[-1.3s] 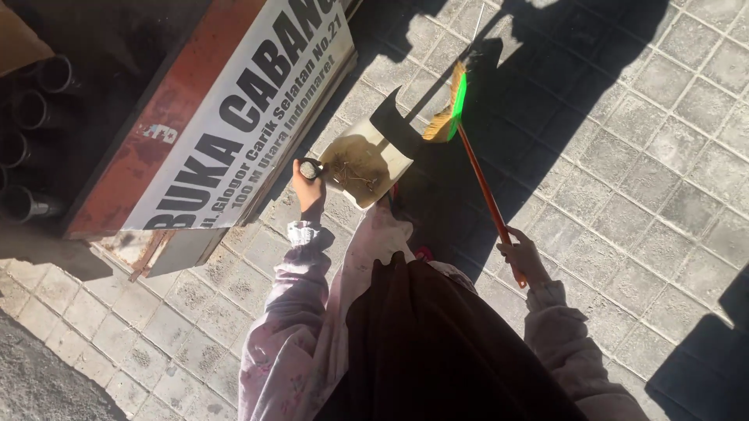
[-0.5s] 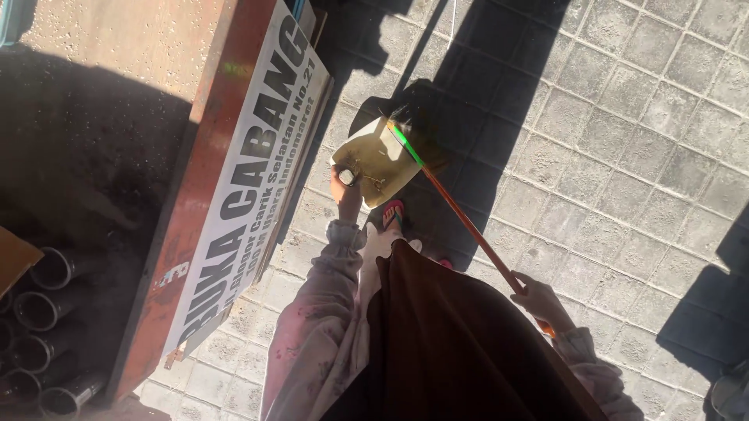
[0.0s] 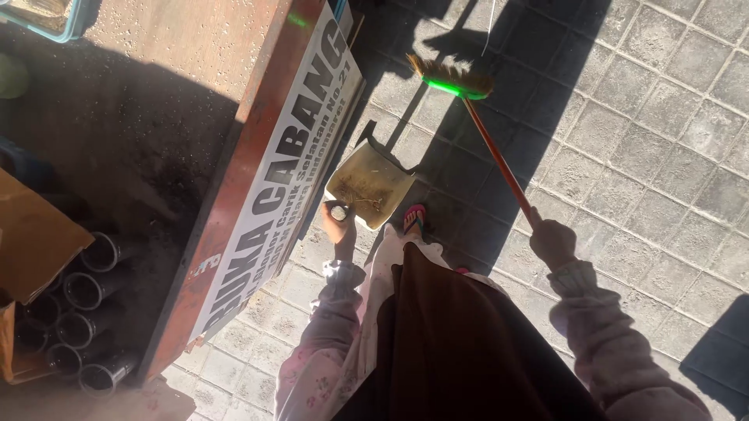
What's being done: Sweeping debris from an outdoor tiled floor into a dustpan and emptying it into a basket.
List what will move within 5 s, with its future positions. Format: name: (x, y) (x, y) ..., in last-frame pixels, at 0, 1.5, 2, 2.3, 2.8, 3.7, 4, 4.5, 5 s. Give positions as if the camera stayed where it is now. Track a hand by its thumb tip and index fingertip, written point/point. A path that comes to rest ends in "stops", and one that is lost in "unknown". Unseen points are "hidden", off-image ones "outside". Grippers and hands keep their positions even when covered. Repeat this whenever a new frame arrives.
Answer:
green broom with orange handle: (486, 138) outside (565, 57) outside (513, 27) (744, 4) outside (661, 6) outside
cream long-handled dustpan: (369, 186) (503, 0) outside outside outside outside outside outside outside
left hand: (354, 204)/(341, 202) outside outside outside outside outside outside outside outside
right hand: (536, 230)/(534, 206) (652, 81)/(658, 66) (651, 140)/(646, 113) (670, 97)/(674, 63) (549, 101)/(547, 84) (717, 106)/(739, 94) (724, 76)/(727, 79) (669, 93)/(679, 77) (706, 23)/(709, 26)

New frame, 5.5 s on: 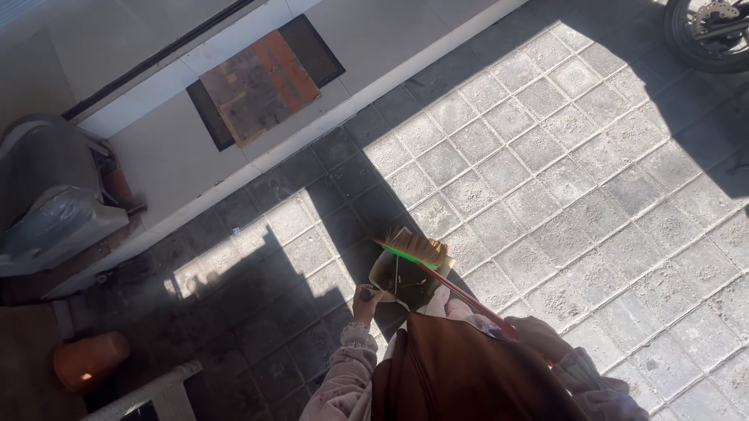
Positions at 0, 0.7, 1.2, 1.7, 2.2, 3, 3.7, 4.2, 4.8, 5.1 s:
green broom with orange handle: (454, 289) (473, 236) (489, 165) (445, 140) (383, 200) (360, 204) (455, 174) (418, 171) (430, 95) (370, 143)
cream long-handled dustpan: (407, 275) (406, 259) (381, 229) (321, 226) (298, 220) (299, 214) (319, 199) (337, 177) (341, 161) (342, 178)
left hand: (386, 284)/(373, 280) (376, 262)/(367, 266) (341, 251)/(333, 256) (303, 241)/(294, 248) (290, 232)/(280, 238) (297, 233)/(286, 237) (300, 216)/(291, 219) (308, 182)/(300, 187) (325, 200)/(319, 207) (329, 217)/(325, 226)
right hand: (500, 337)/(501, 324) (529, 288)/(528, 271) (554, 198)/(548, 183) (482, 176)/(483, 166) (455, 225)/(448, 212) (413, 225)/(408, 216) (467, 225)/(475, 220) (475, 214)/(471, 202) (471, 116)/(469, 110) (426, 129)/(414, 127)

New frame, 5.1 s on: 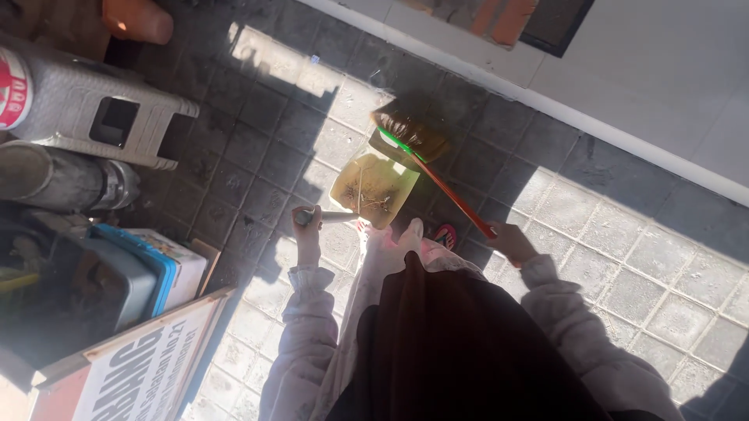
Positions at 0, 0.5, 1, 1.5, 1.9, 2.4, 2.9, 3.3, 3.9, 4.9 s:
green broom with orange handle: (440, 182) (413, 94) (392, 175) (358, 94) (316, 208) (364, 165) (336, 205) (368, 253) (406, 235) (383, 261)
cream long-handled dustpan: (372, 188) (307, 200) (266, 199) (256, 199) (255, 199) (261, 199) (235, 222) (240, 235) (266, 257) (248, 268)
left hand: (320, 205)/(311, 206) (266, 222)/(258, 225) (240, 224)/(231, 225) (246, 229)/(234, 226) (239, 228)/(229, 225) (214, 228)/(206, 228) (219, 236)/(206, 233) (229, 242)/(214, 236) (238, 275)/(226, 270) (228, 291)/(218, 284)
right hand: (483, 240)/(483, 222) (461, 158)/(463, 136) (449, 218)/(448, 199) (395, 154)/(395, 144) (366, 248)/(366, 246) (412, 227)/(416, 214) (382, 257)/(387, 252) (428, 318)/(429, 295) (420, 305)/(428, 296) (376, 326)/(388, 320)

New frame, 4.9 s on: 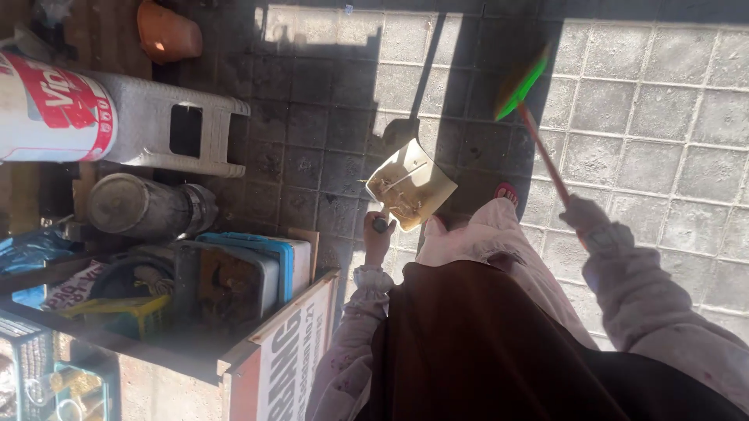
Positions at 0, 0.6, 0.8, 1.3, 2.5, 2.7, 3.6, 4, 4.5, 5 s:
green broom with orange handle: (540, 144) (568, 208) (610, 161) (469, 256) (550, 202) (546, 154) (484, 97) (420, 80) (442, 127) (374, 160)
cream long-handled dustpan: (410, 186) (406, 184) (407, 185) (406, 183) (404, 183) (403, 187) (374, 197) (361, 228) (360, 231) (349, 240)
left hand: (396, 217)/(383, 213) (387, 221)/(374, 215) (389, 223)/(377, 216) (395, 221)/(382, 212) (396, 220)/(384, 211) (396, 221)/(383, 212) (360, 238)/(349, 237) (364, 261)/(354, 268) (358, 258)/(348, 267) (341, 278)/(334, 287)
right hand: (558, 214)/(568, 205) (632, 315)/(633, 294) (613, 263)/(620, 254) (548, 332)/(534, 312) (613, 299)/(613, 277) (572, 252)/(582, 246) (601, 138)/(593, 117) (488, 103)/(482, 85) (551, 84)/(527, 76) (445, 155)/(427, 137)

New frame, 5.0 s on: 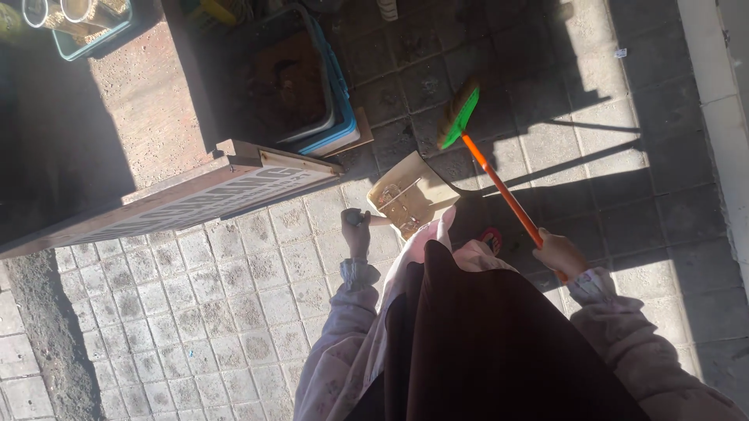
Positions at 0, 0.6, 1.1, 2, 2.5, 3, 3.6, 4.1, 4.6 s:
green broom with orange handle: (495, 180) (572, 188) (672, 83) (706, 11) (572, 70) outside outside outside outside
cream long-handled dustpan: (410, 198) (420, 165) (493, 82) (516, 54) (485, 34) outside outside outside (456, 41)
left hand: (370, 208)/(358, 206) (389, 167)/(378, 165) (453, 102)/(441, 98) (467, 55)/(451, 54) (449, 45)/(436, 50) (463, 21)/(451, 29) outside/(481, 12) (491, 23)/(481, 37) (456, 71)/(452, 86)
right hand: (535, 250)/(542, 223) (624, 289)/(629, 271) (680, 147)/(674, 153) (700, 112)/(707, 108) (681, 109)/(660, 112) outside outside outside outside

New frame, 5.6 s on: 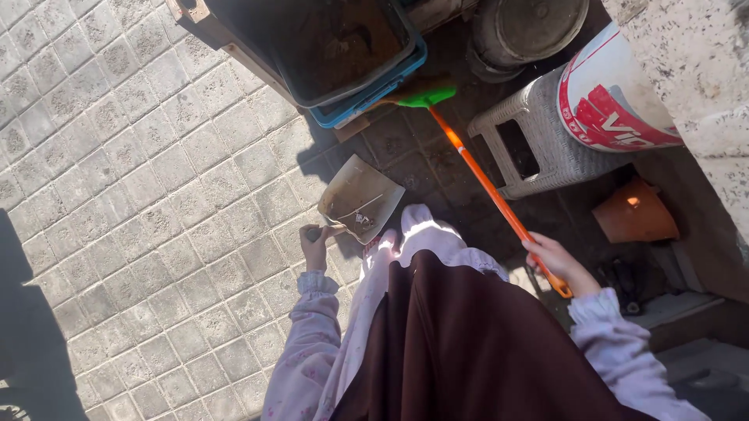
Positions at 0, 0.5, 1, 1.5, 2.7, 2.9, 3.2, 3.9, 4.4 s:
green broom with orange handle: (480, 175) (439, 215) (461, 160) (463, 184) (404, 287) (422, 295) (430, 250) (479, 302) (471, 353)
cream long-handled dustpan: (359, 200) (344, 206) (336, 207) (338, 204) (319, 219) (319, 219) (323, 222) (349, 249) (393, 263)
left hand: (328, 222)/(316, 220) (317, 230)/(305, 228) (306, 237)/(296, 235) (310, 233)/(300, 232) (283, 239)/(275, 233) (289, 237)/(280, 231) (301, 239)/(290, 235) (319, 252)/(308, 247) (350, 261)/(342, 252)
right hand: (524, 242)/(517, 236) (479, 272)/(476, 274) (474, 210)/(475, 205) (504, 258)/(502, 244) (430, 373)/(435, 350) (447, 399)/(455, 371) (424, 316)/(439, 296) (476, 375)/(484, 352) outside

